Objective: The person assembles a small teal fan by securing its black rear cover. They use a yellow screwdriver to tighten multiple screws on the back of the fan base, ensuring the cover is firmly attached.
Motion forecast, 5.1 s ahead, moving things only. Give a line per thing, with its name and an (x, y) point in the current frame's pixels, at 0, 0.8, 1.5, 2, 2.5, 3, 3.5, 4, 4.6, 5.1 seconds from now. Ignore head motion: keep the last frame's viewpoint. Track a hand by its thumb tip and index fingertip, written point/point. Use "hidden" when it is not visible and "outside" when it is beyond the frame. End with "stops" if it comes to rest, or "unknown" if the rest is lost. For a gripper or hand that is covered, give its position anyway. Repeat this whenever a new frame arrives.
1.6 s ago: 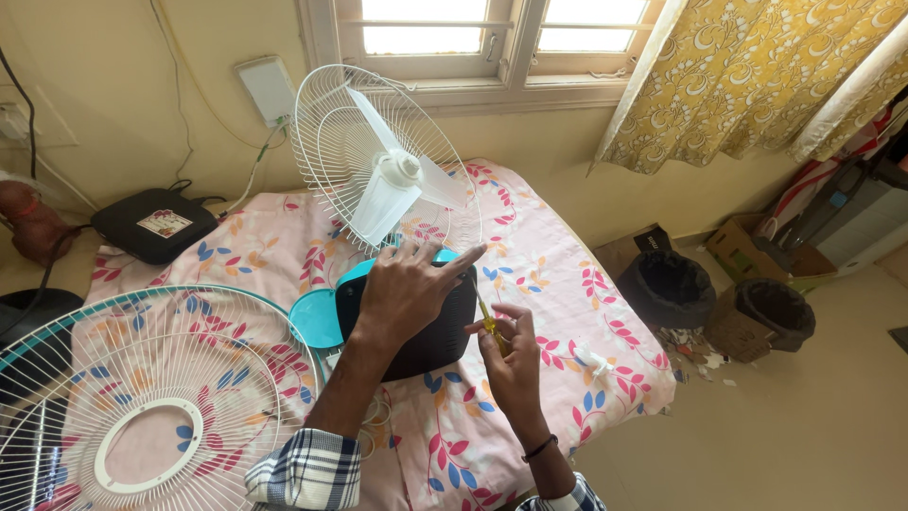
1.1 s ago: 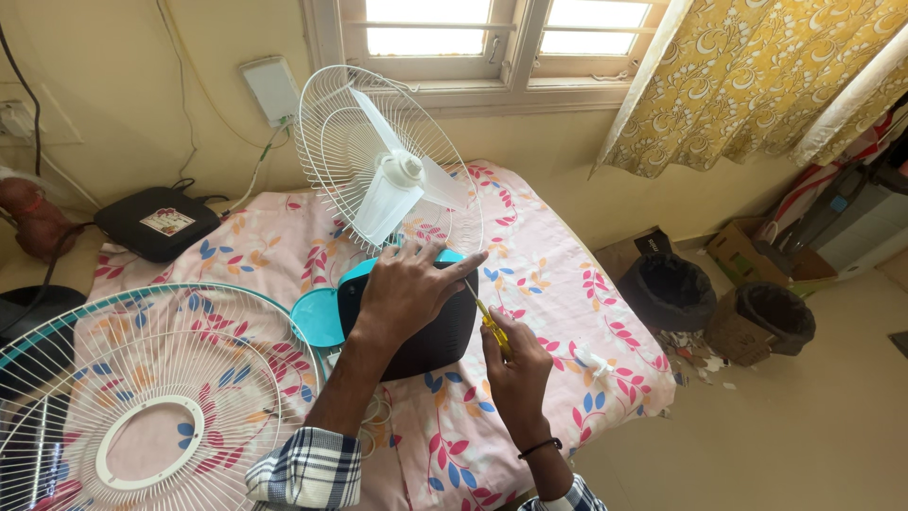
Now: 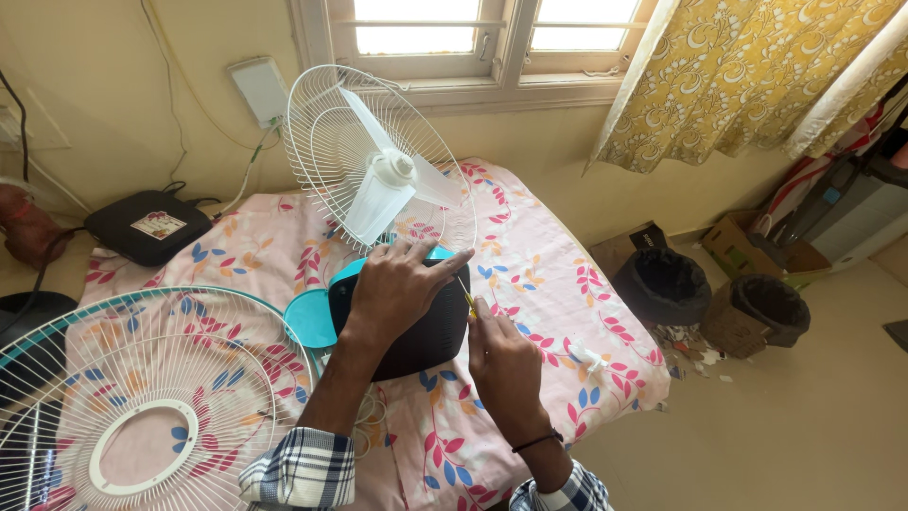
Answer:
left hand: (450, 275)/(471, 250) (446, 276)/(470, 250) (453, 277)/(467, 249) (452, 278)/(467, 250) (452, 280)/(468, 250) (454, 279)/(467, 250) (451, 281)/(466, 251) (449, 283)/(444, 243) stops
right hand: (471, 322)/(476, 299) (482, 318)/(484, 308) (474, 317)/(475, 304) (493, 307)/(477, 298) (471, 327)/(472, 302) (473, 321)/(473, 297) (475, 320)/(472, 296) (474, 321)/(466, 296) (478, 303)/(472, 298) (484, 310)/(481, 318)

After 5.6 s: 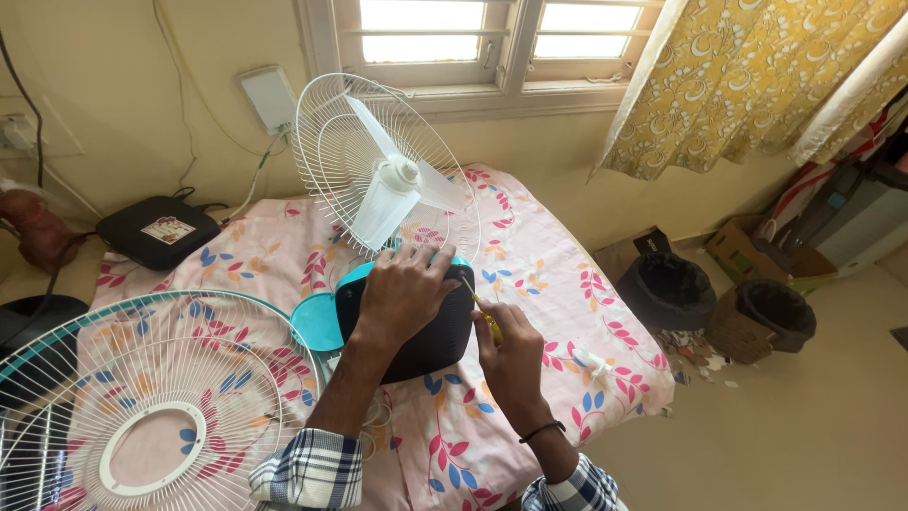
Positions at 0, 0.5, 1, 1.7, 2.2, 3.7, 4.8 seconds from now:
right hand: (476, 314)/(481, 305) (477, 317)/(480, 301) (481, 304)/(478, 298) (481, 327)/(480, 305) (482, 333)/(481, 304) (493, 312)/(475, 304) (482, 334)/(494, 314)

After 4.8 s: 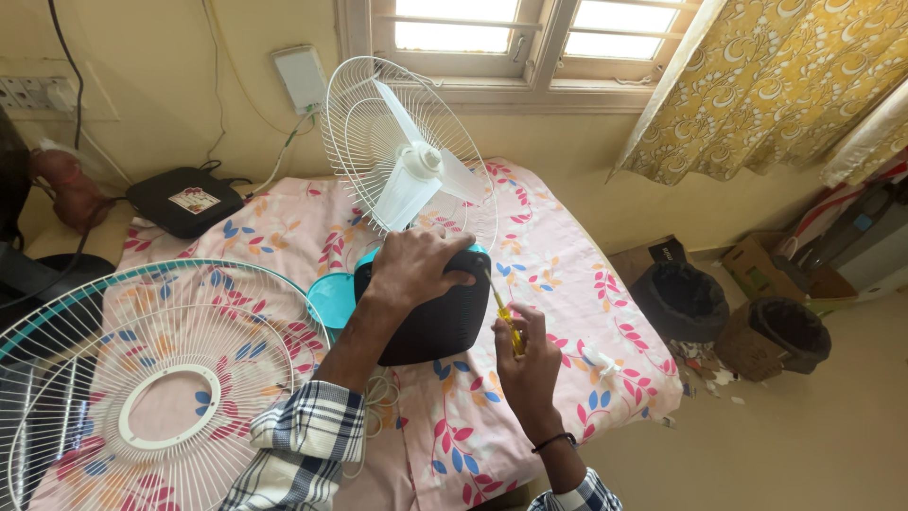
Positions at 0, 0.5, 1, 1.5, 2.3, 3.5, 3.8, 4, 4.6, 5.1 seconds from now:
yellow screwdriver: (505, 314) (502, 309) (499, 298) (496, 297) (497, 290) (495, 291) (493, 294) (493, 288) (496, 294) (513, 306)
right hand: (500, 323)/(513, 304) (500, 315)/(500, 293) (499, 312)/(499, 288) (505, 316)/(492, 282) (508, 289)/(497, 290) (496, 310)/(493, 286) (501, 319)/(488, 284) (501, 310)/(493, 282) (507, 290)/(494, 287) (505, 313)/(510, 290)

